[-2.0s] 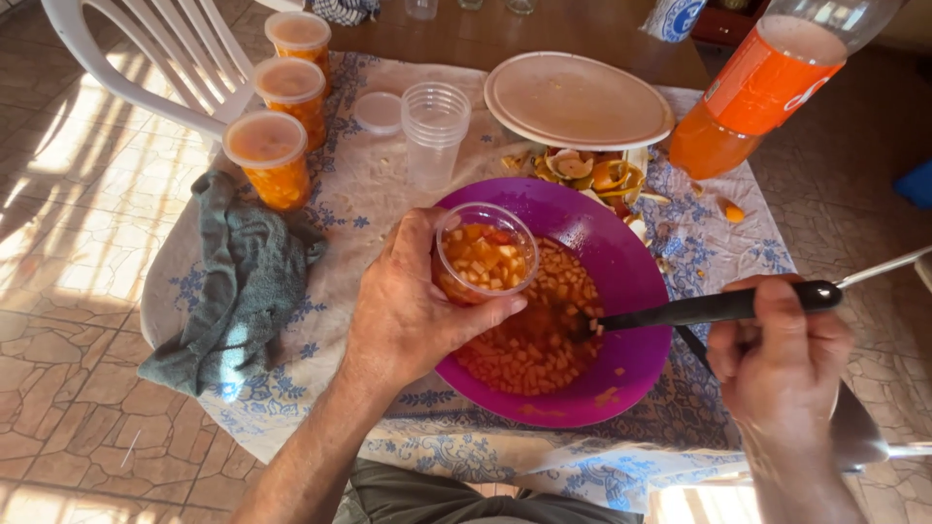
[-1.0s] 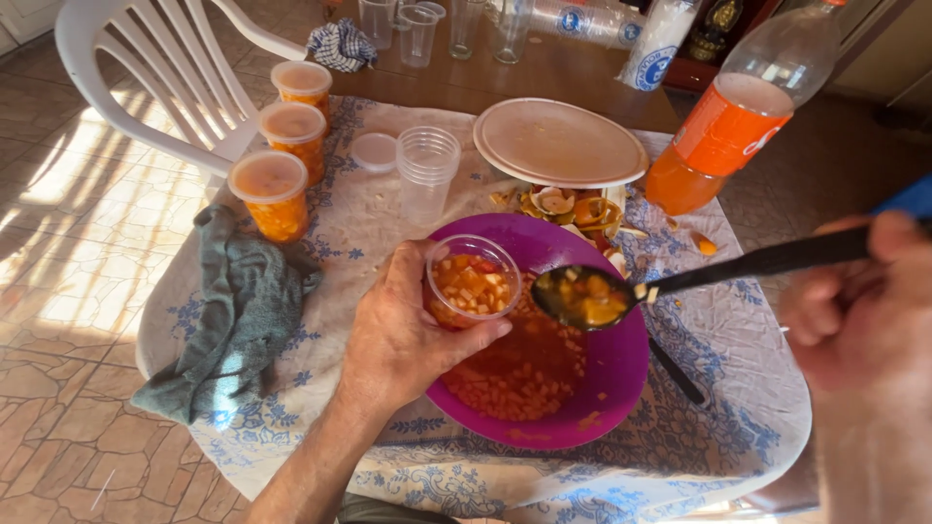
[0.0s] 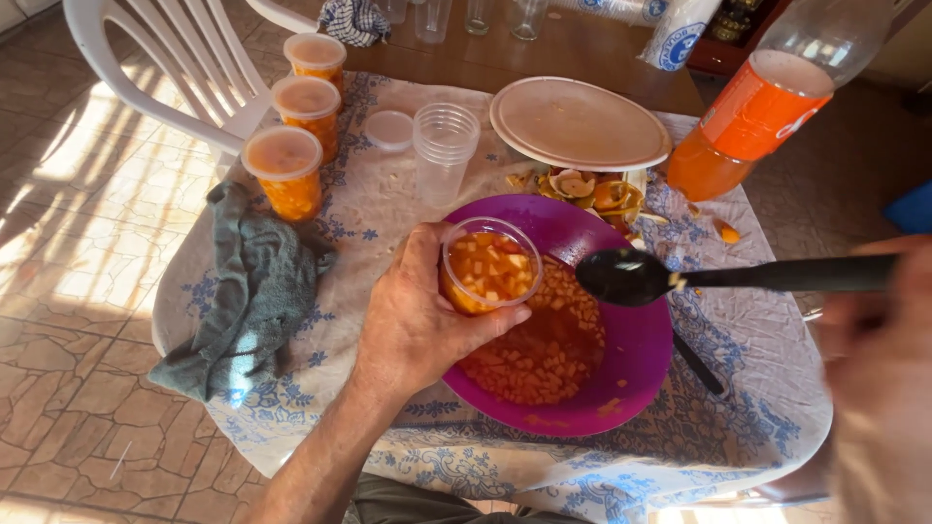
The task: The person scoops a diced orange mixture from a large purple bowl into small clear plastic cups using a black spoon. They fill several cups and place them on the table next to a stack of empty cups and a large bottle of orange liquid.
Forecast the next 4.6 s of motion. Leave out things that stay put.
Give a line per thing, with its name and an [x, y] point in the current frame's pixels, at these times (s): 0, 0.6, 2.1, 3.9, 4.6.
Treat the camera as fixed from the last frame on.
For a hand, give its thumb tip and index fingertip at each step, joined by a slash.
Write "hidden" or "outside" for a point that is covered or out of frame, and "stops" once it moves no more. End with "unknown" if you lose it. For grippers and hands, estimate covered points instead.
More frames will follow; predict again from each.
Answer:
black serving spoon: [743, 277] [661, 293] [688, 254] [670, 326] [638, 352]
clear plastic cup of diced fruit: [488, 272] [489, 271] [486, 271] [401, 263] [384, 282]
left hand: [520, 314]/[460, 239] [520, 315]/[462, 237] [522, 316]/[467, 234] [436, 319]/[411, 215] [410, 317]/[380, 251]
right hand: [842, 296]/[843, 280] [740, 269]/[715, 286] [857, 236]/[814, 209] [804, 350]/[742, 373] [760, 372]/[721, 352]

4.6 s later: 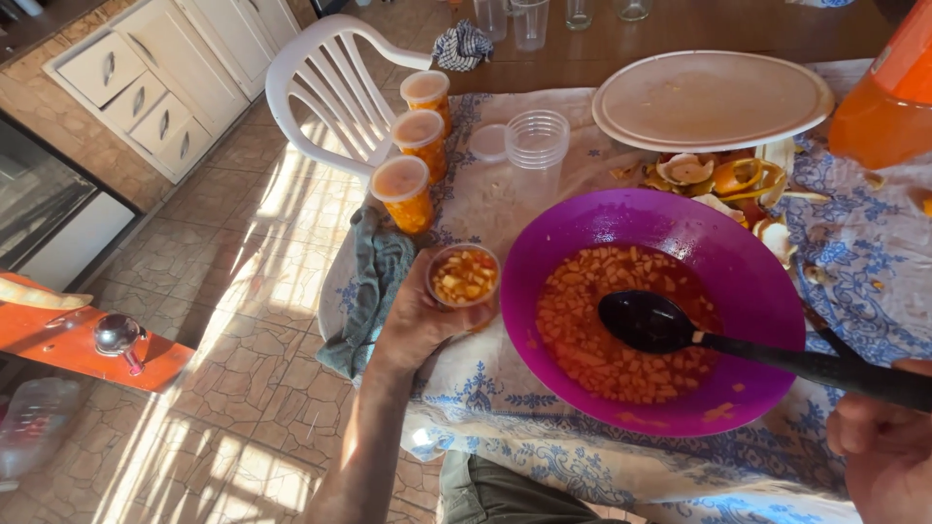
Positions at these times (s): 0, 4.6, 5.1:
black serving spoon: [765, 357] [736, 358] [736, 358]
clear plastic cup of diced fruit: [463, 284] [497, 280] [497, 280]
round translucent plastic lid: [489, 141] [476, 273] [483, 276]
left hand: [485, 314]/[460, 257] [485, 307]/[488, 251] [508, 329]/[500, 223]
right hand: outside/[890, 360] [821, 421]/[795, 430] [801, 438]/[818, 397]

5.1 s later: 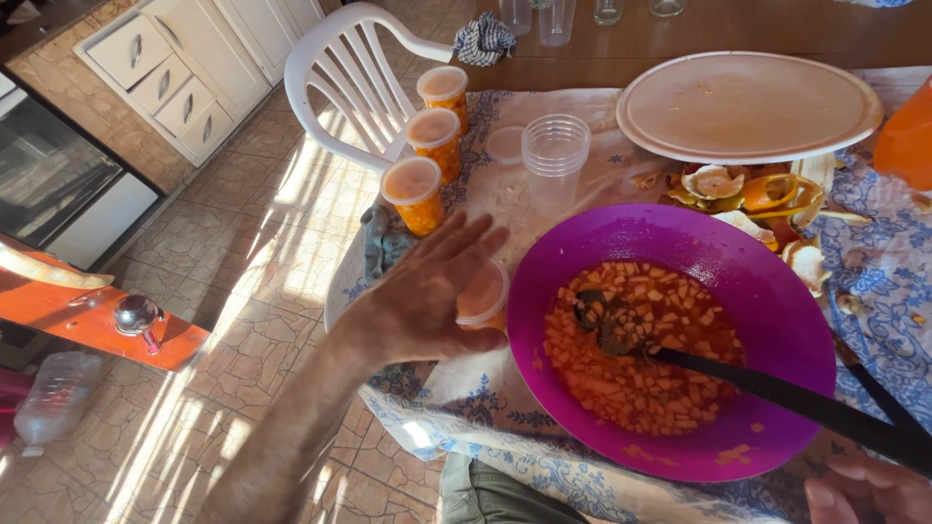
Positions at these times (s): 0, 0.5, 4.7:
clear plastic cup of diced fruit: [486, 306] [486, 306] [514, 63]
round translucent plastic lid: [484, 290] hidden [510, 55]
left hand: [507, 347]/[505, 234] [509, 369]/[519, 256] [544, 131]/[543, 112]

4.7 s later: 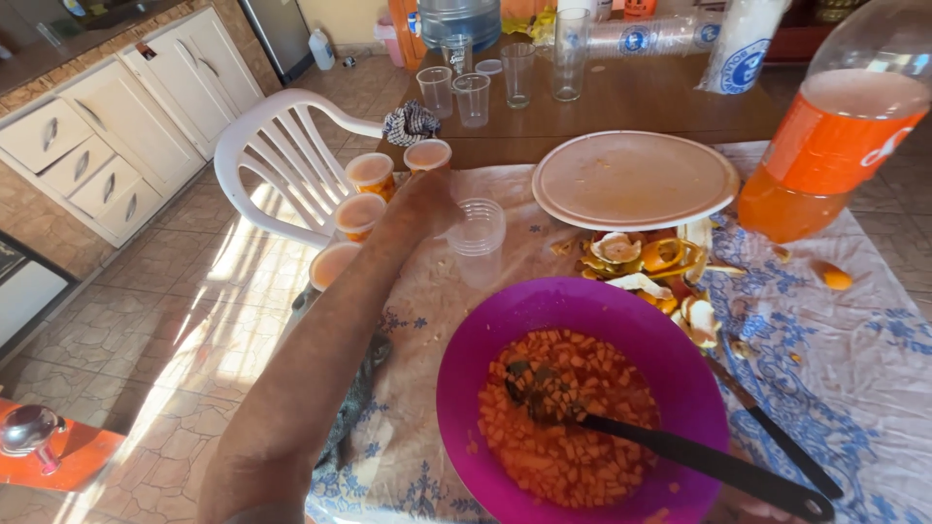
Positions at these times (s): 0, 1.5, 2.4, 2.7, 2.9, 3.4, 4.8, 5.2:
black serving spoon: [663, 442] [752, 489] [709, 492] [712, 491] [700, 486] [712, 467] [823, 363] [736, 399]
clear plastic cup: [475, 233] [466, 241] [389, 232] outside outside outside [501, 425] [501, 408]
left hand: [466, 219]/[464, 200] [436, 222]/[440, 229] [381, 221]/[367, 222] outside outside outside [521, 487]/[512, 396] [529, 476]/[500, 372]

